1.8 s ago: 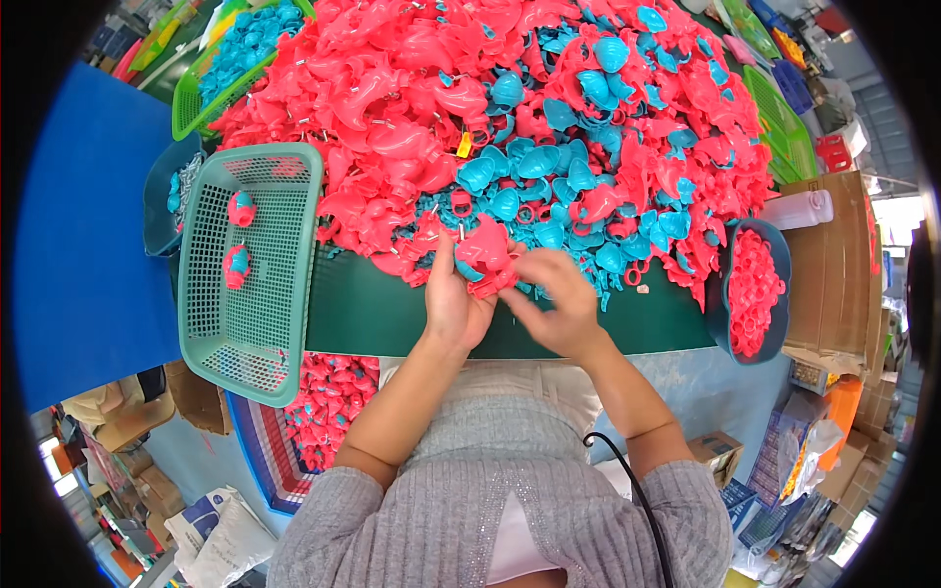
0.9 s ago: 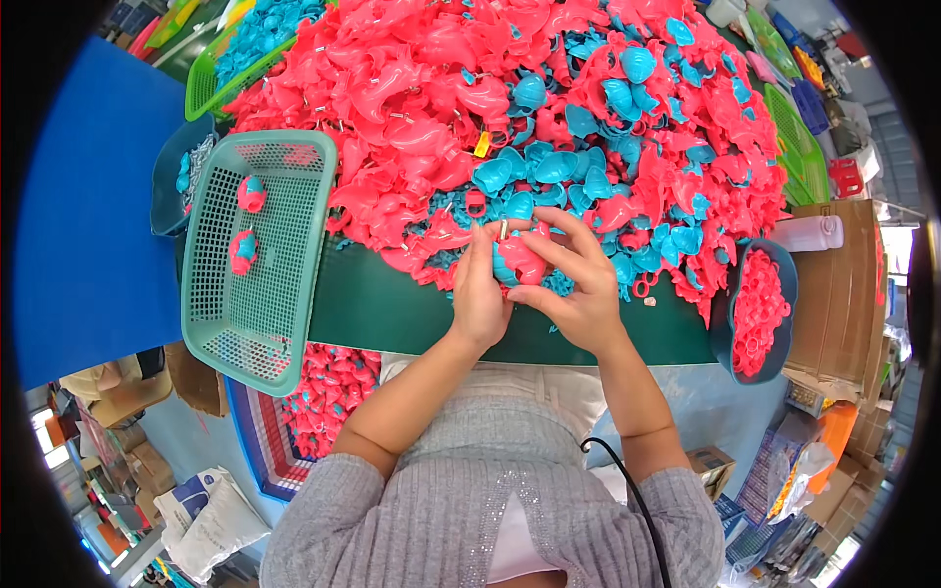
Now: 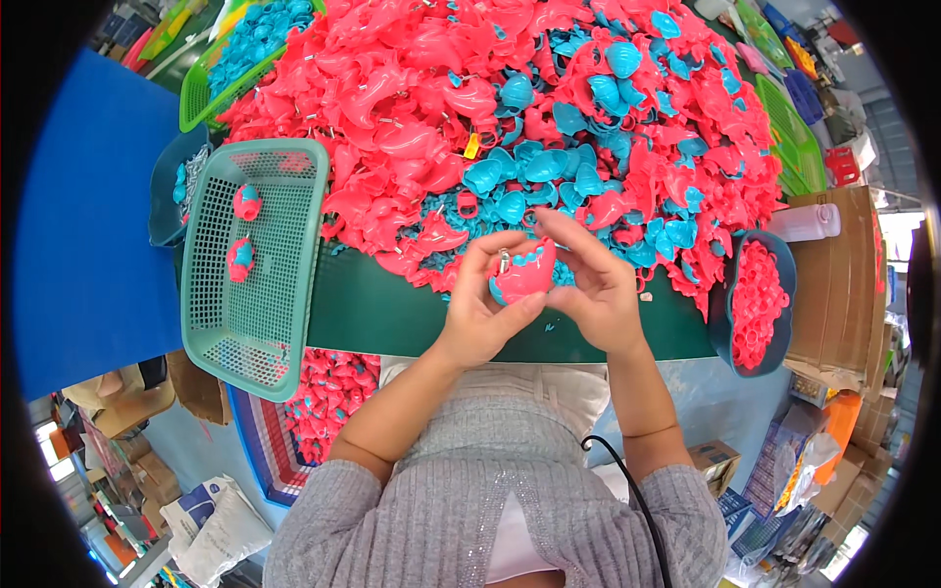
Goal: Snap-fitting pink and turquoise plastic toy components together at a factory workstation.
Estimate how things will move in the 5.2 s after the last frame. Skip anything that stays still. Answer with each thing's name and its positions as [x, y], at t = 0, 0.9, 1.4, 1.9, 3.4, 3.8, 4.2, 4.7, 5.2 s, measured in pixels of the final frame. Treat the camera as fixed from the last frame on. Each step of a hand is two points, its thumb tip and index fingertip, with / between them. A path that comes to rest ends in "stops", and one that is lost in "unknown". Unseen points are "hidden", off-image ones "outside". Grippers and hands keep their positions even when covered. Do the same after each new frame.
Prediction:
pink and turquoise toy body: [523, 273] [522, 279] [489, 258] [461, 245] [449, 246] [457, 251] [258, 230] [274, 253] [274, 253]
left hand: [540, 299]/[523, 244] [526, 294]/[515, 244] [478, 258]/[481, 235] [450, 240]/[454, 244] [409, 246]/[439, 222] [436, 261]/[456, 239] [239, 252]/[282, 208] [455, 278]/[454, 254] [477, 285]/[474, 271]
right hand: [537, 293]/[541, 228] [552, 260]/[549, 240] [492, 294]/[496, 255] [523, 274]/[523, 257] [489, 288]/[496, 255] [479, 300]/[487, 267] [468, 301]/[478, 274] [498, 261]/[502, 252] [509, 238]/[517, 236]

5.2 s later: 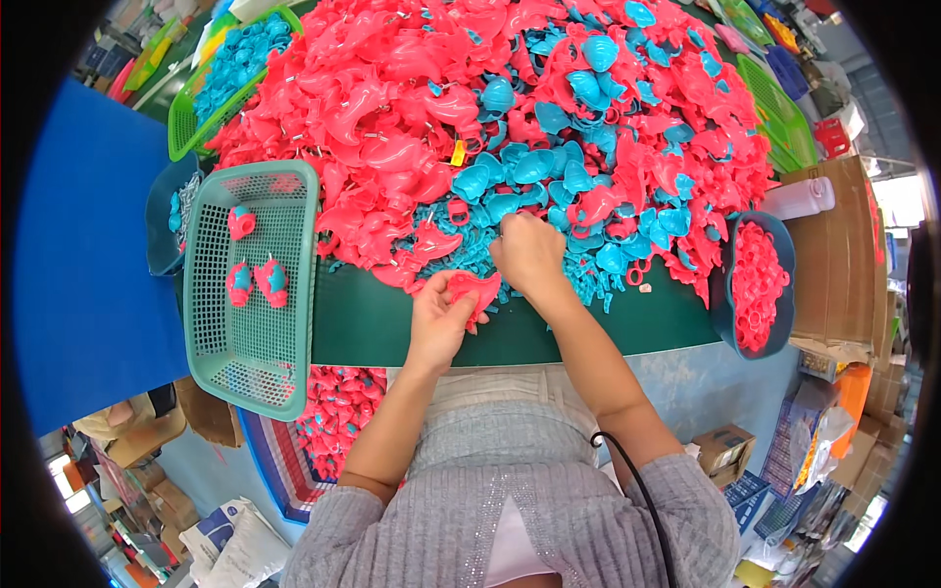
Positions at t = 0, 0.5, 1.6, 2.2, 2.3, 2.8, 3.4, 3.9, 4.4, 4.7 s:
pink half shell with metal pin: [473, 291] [503, 288] [471, 295] [501, 303] [500, 305] [495, 305] [461, 284] [494, 263] [501, 270] [506, 270]
small turquoise spike strip: hidden hidden hidden [509, 289] [507, 290] hidden hidden [490, 243] [497, 250] [503, 253]
left hand: [475, 291]/[471, 277] [506, 289]/[507, 274] [471, 291]/[469, 285] [503, 298]/[504, 286] [505, 299]/[505, 287] [502, 301]/[503, 285] [459, 273]/[456, 256] [447, 247]/[489, 238] [458, 253]/[498, 243] [462, 255]/[503, 244]
right hand: [504, 241]/[512, 239] [509, 275]/[504, 263] [512, 301]/[516, 291] [523, 295]/[526, 286] [524, 299]/[524, 290] [519, 302]/[514, 287] [483, 206]/[504, 208] [502, 298]/[502, 284] [507, 304]/[505, 290] [512, 303]/[514, 292]

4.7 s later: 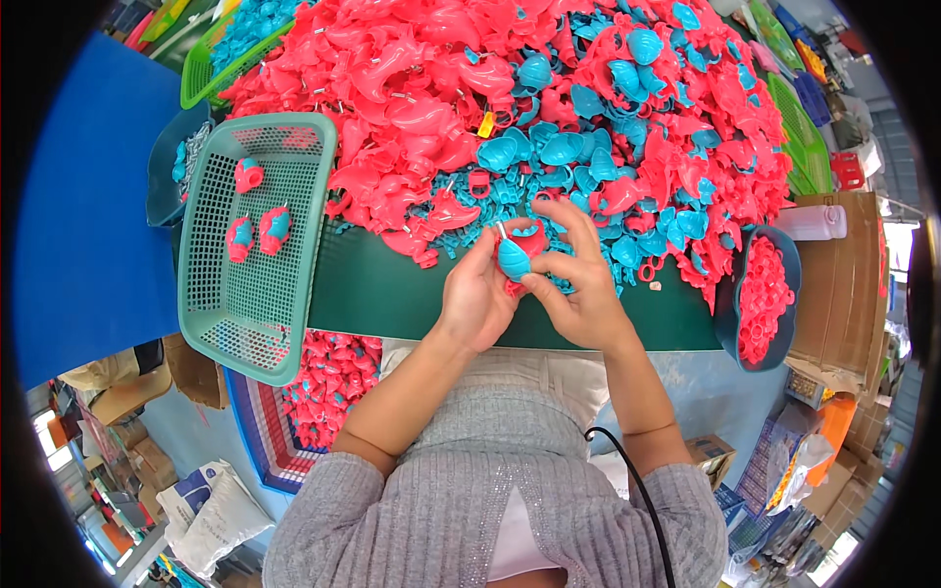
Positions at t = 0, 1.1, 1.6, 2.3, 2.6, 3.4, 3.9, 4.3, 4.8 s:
pink half shell with metal pin: [525, 248] [526, 255] [526, 254] [517, 251] [509, 253] [501, 245] [483, 237] [511, 257] [517, 257]
small turquoise spike strip: [523, 231] [524, 234] [524, 235] [518, 227] [508, 228] [500, 217] [513, 226] [524, 235] [530, 234]
turquoise ribbed belly piece: [513, 260] [511, 264] [505, 259] [497, 252] [485, 259] [479, 248] [463, 242] [495, 261] [501, 261]
pink half shell: [619, 194] [619, 194] [619, 194] [600, 192] [516, 193] [514, 208] stops
pink half shell: hidden hidden hidden hidden hidden [579, 226] [532, 280] [522, 269] [526, 265]
left hand: [481, 228]/[525, 222] [483, 229]/[524, 219] [479, 234]/[527, 229] [472, 224]/[522, 226] [455, 229]/[507, 224] [455, 221]/[502, 216] [435, 219]/[478, 208] [472, 232]/[510, 226] [479, 243]/[518, 229]
right hand: [529, 283]/[531, 272] [528, 286]/[531, 277] [520, 285]/[523, 266] [612, 210]/[617, 195] [563, 207]/[555, 184] [600, 239]/[592, 215] [553, 306]/[547, 299] [547, 230]/[550, 259] [550, 218]/[564, 215]

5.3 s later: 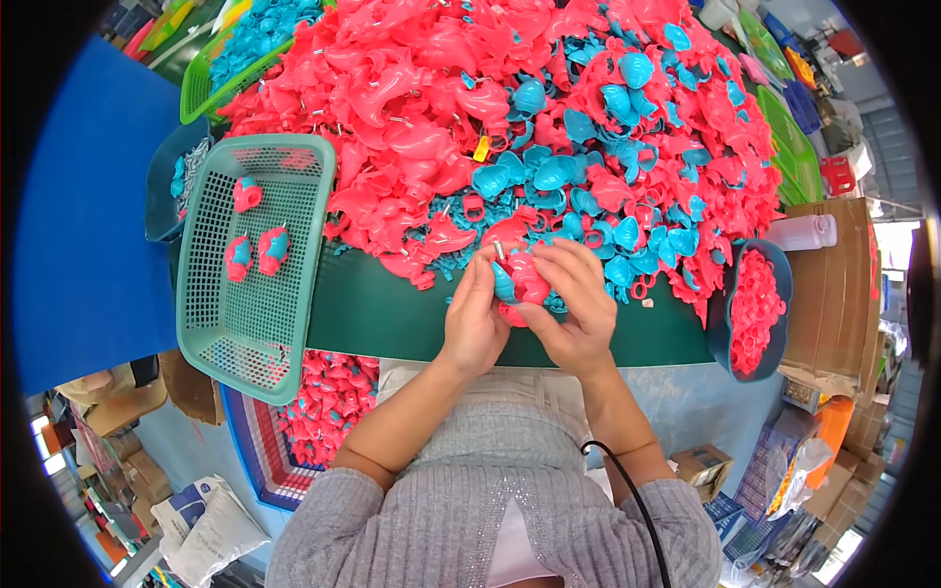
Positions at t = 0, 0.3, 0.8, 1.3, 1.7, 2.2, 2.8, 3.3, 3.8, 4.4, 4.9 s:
pink half shell with metal pin: [515, 279] [513, 284] [521, 291] [523, 296] [528, 291] [533, 294] [529, 273] [497, 256] [445, 241] [480, 238] [473, 250]
turquoise ribbed belly piece: [503, 284] [504, 297] [509, 301] [513, 310] [520, 306] [521, 295] [522, 282] [484, 271] [446, 260] [477, 259] [370, 258]
pink half shell: [528, 278] [523, 282] [531, 289] [534, 293] [539, 289] [535, 300] [540, 273] [501, 258] [449, 238] [484, 235] [476, 249]
pink plastic ring: hidden hidden hidden hidden hidden hidden hidden hidden hidden [516, 261] [502, 277]
left hand: [473, 257]/[510, 244] [474, 262]/[509, 246] [475, 266]/[518, 250] [477, 278]/[523, 254] [479, 271]/[530, 250] [537, 308]/[529, 262] [515, 269]/[516, 244] [497, 259]/[493, 243] [435, 237]/[437, 231] [453, 229]/[471, 228] [465, 254]/[460, 240]
right hand: [512, 313]/[535, 261] [510, 320]/[523, 270] [520, 331]/[529, 279] [521, 337]/[530, 287] [526, 332]/[534, 284] [554, 300]/[549, 250] [518, 310]/[537, 234] [524, 291]/[532, 258] [539, 244]/[540, 235] [514, 282]/[522, 252] [496, 295]/[508, 264]

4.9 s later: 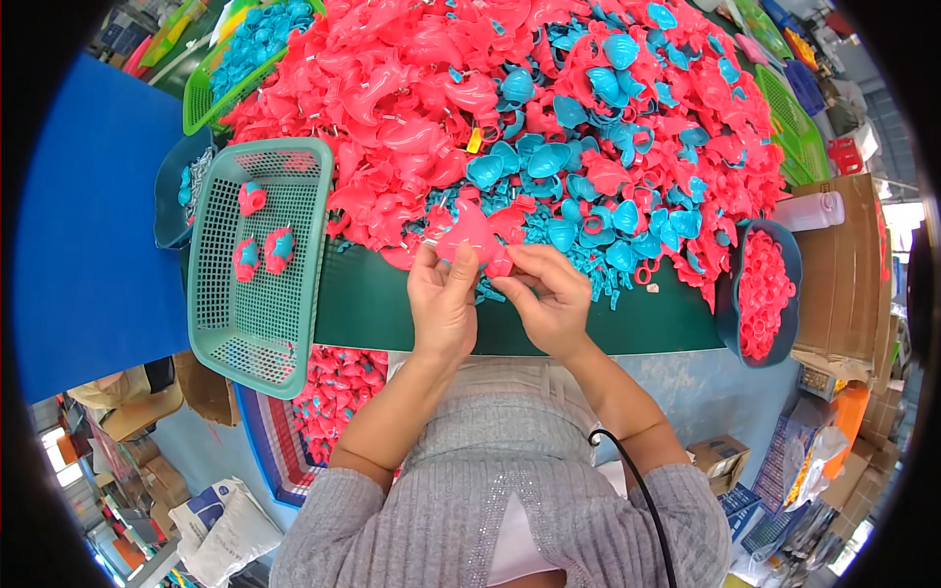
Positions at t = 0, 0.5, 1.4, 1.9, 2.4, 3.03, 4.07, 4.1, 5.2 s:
pink half shell with metal pin: [470, 240] [286, 252] [296, 249] stops
turquoise ribbed belly piece: [371, 251] [283, 257] [300, 252] stops
pink half shell with metal pin: [446, 226] [446, 226] [460, 262] [460, 279] [429, 286] [475, 315] [509, 298] [510, 298] [493, 264]
small turquoise spike strip: hidden hidden hidden hidden hidden [515, 274] hidden hidden [495, 245]
left hand: [461, 243]/[457, 230] [286, 232]/[323, 206] [421, 237]/[465, 235] [437, 255]/[465, 251] [399, 269]/[427, 262] [478, 299]/[480, 298] [518, 290]/[521, 280] [518, 290]/[522, 280] [461, 239]/[495, 243]
right hand: [495, 283]/[504, 251] [495, 195]/[492, 179] [495, 267]/[489, 256] [475, 286]/[472, 279] [498, 248]/[499, 237] [509, 273]/[516, 270] [533, 292]/[528, 279] [534, 292]/[529, 280] [571, 249]/[563, 231]

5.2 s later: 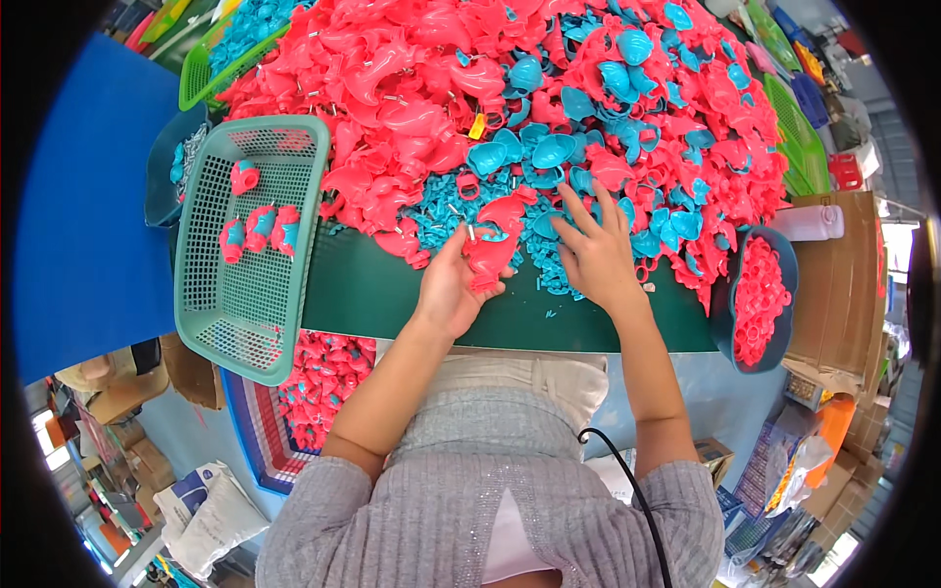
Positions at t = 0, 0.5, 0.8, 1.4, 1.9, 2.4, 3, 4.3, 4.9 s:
pink half shell with metal pin: [490, 254] [500, 244] [508, 237] [511, 245] [502, 253] [490, 255] [500, 266] [509, 273] [505, 277]
small turquoise spike strip: [493, 235] [503, 223] [509, 226] [512, 232] [501, 231] [491, 231] hidden hidden [515, 256]
turquoise ribbed belly piece: [550, 223] [533, 246] [500, 259] [496, 265] [484, 260] [471, 258] [489, 266] [504, 284] [485, 285]
pink half shell: [609, 168] [609, 168] [609, 168] [609, 168] [609, 168] [607, 183] [513, 276] [521, 273] [511, 283]
left hand: [458, 227]/[492, 233] [467, 223]/[510, 216] [467, 224]/[511, 216] [471, 229]/[519, 218] [450, 232]/[505, 224] [447, 224]/[497, 228] [464, 231]/[512, 230] [478, 251]/[517, 239] [513, 282]/[516, 248]
right hand: [569, 242]/[563, 224] [537, 266]/[530, 257] [513, 274]/[511, 267] [511, 279]/[520, 276] [509, 273]/[521, 250] [618, 207]/[614, 194] [498, 312]/[520, 252] [518, 310]/[519, 262] [535, 258]/[523, 234]

